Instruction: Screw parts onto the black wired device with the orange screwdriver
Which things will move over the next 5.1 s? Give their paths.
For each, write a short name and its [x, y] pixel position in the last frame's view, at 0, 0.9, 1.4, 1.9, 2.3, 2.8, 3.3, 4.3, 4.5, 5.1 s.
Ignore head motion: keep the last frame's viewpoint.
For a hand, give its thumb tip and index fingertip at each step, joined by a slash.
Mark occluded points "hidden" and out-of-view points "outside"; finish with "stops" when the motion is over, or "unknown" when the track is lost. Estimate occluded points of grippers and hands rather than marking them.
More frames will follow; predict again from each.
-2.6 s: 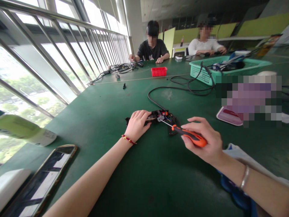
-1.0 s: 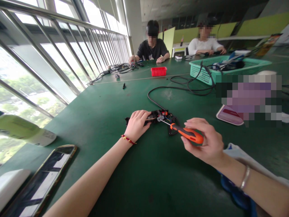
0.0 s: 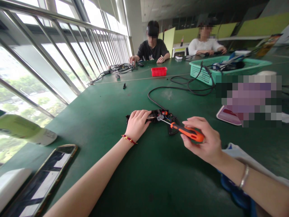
orange and black screwdriver: [182, 130] [180, 133] [180, 132] [181, 131] [180, 133] [181, 130] [180, 128] [181, 125] [182, 126] [183, 123]
right hand: [183, 135]/[184, 126] [180, 137]/[179, 131] [180, 135]/[180, 128] [181, 134]/[180, 129] [179, 136]/[178, 131] [181, 133]/[180, 126] [180, 132]/[182, 121] [185, 129]/[186, 119] [185, 128]/[184, 123] [186, 123]/[186, 116]

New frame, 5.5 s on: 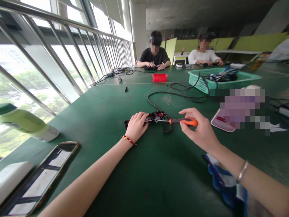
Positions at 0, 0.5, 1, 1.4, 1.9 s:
orange and black screwdriver: [178, 121] [177, 115] [178, 124] [176, 127] [182, 120]
right hand: [181, 124]/[180, 116] [179, 112]/[178, 111] [180, 127]/[178, 123] [179, 129]/[179, 123] [184, 123]/[186, 119]

